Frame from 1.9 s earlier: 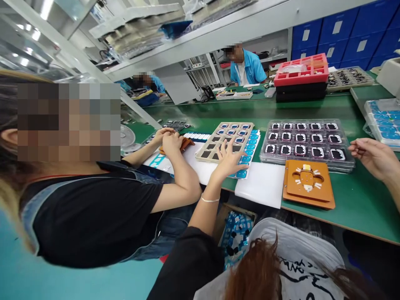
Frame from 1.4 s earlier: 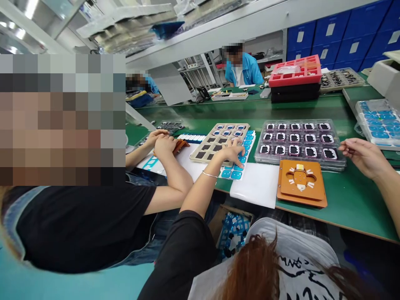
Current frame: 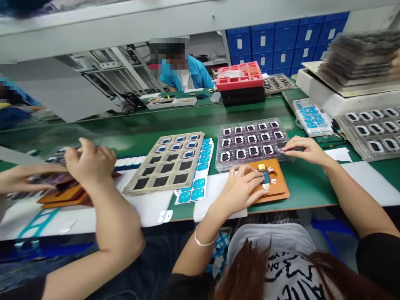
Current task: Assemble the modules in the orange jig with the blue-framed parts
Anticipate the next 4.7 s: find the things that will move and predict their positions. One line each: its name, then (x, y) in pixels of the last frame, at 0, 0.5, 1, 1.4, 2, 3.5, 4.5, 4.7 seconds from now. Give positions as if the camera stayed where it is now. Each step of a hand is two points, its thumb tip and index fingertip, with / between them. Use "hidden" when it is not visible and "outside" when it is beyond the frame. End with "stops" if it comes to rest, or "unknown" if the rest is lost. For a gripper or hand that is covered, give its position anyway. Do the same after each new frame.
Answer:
purple and white module housing: (283, 148) (273, 163) (271, 164) (273, 164) (265, 174) (270, 172) (249, 166) (249, 167)
blue adhesive film piece: (265, 178) (265, 178) (266, 178) (266, 178) (265, 176) (270, 172) (249, 166) (249, 168)
left hand: (267, 191)/(266, 180) (259, 204)/(266, 183) (263, 204)/(269, 181) (263, 201)/(270, 180) (265, 186)/(260, 166) (263, 179)/(264, 168) (250, 175)/(244, 168) (249, 176)/(244, 172)
right hand: (285, 154)/(281, 152) (280, 167)/(278, 164) (276, 170)/(277, 168) (279, 170)/(276, 166) (269, 179)/(267, 174) (274, 181)/(263, 165) (254, 174)/(242, 157) (253, 174)/(240, 158)

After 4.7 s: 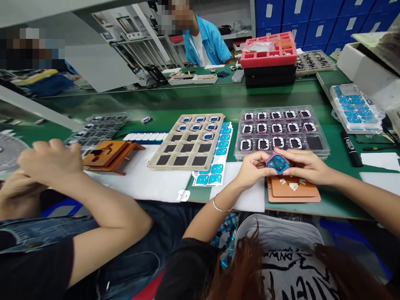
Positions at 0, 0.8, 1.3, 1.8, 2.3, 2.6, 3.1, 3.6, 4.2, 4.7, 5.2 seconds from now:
purple and white module housing: (277, 163) (276, 160) (276, 157) (277, 157) (276, 158) (278, 159) (277, 170) (275, 163) (278, 164) (277, 169) (235, 237)
blue adhesive film piece: (277, 164) (276, 161) (275, 157) (278, 158) (278, 160) (279, 161) (279, 172) (280, 163) (308, 161) hidden hidden
left hand: (279, 175)/(269, 167) (278, 171)/(268, 165) (278, 168)/(266, 160) (281, 165)/(275, 159) (280, 167)/(276, 163) (284, 169)/(279, 165) (285, 184)/(266, 180) (284, 173)/(267, 174) (285, 179)/(285, 154) (276, 175)/(281, 157) (246, 250)/(247, 221)
right hand: (282, 172)/(268, 151) (285, 167)/(281, 166) (286, 161)/(281, 159) (289, 162)/(284, 156) (288, 166)/(285, 160) (286, 160)/(285, 161) (290, 168)/(290, 170) (293, 165)/(295, 165) (314, 161)/(320, 157) unknown

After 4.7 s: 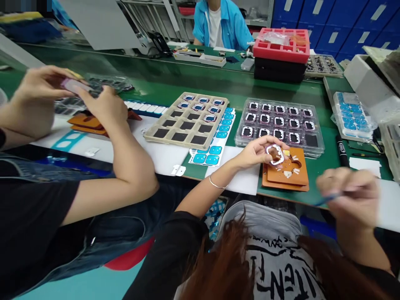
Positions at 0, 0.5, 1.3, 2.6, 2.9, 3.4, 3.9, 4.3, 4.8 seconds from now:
purple and white module housing: (275, 154) (227, 211) (208, 220) hidden hidden (201, 213) (201, 216) (234, 180) (282, 149)
blue adhesive film piece: hidden hidden hidden hidden hidden hidden (213, 147) (287, 163) (285, 162)
left hand: (274, 158)/(280, 145) (235, 222)/(239, 199) (207, 215)/(211, 209) (198, 213)/(194, 210) (202, 213)/(199, 209) (207, 217)/(200, 208) (207, 224)/(199, 209) (234, 200)/(239, 170) (281, 164)/(290, 140)

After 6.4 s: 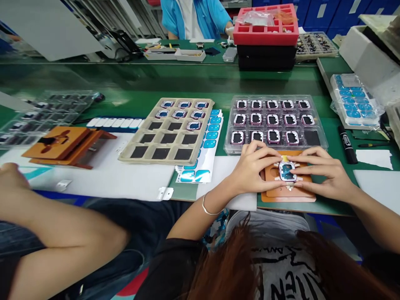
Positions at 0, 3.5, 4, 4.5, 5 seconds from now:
purple and white module housing: (288, 172) hidden (312, 137) stops
purple and white module housing: (292, 137) (292, 137) (292, 137) (300, 140) (321, 122)
blue adhesive film piece: (288, 172) hidden (312, 137) stops
blue adhesive film piece: hidden (205, 173) (222, 178) (291, 168) (290, 173)
left hand: (287, 187)/(284, 161) (212, 184)/(202, 171) (221, 180)/(224, 176) (295, 187)/(287, 175) (289, 198)/(291, 178)
right hand: (295, 181)/(289, 174) (291, 147)/(283, 142) (301, 138)/(298, 136) (298, 145)/(297, 138) (334, 119)/(331, 110)

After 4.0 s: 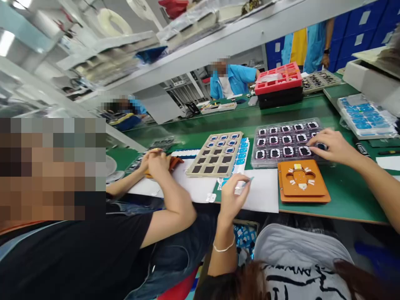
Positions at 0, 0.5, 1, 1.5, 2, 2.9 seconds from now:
purple and white module housing: (304, 151) (307, 148) (319, 132) (306, 158) (303, 161) (295, 169)
blue adhesive film piece: (249, 181) (302, 171) (301, 174) stops
left hand: (249, 183)/(251, 180) (307, 186)/(301, 178) (303, 194)/(304, 180) (298, 197)/(302, 180) (299, 203)/(302, 183) (300, 186)/(297, 168)
right hand: (310, 148)/(308, 147) (305, 152)/(305, 149) (327, 129)/(326, 123) (317, 166)/(313, 166) (315, 173)/(311, 165) (305, 181)/(302, 178)

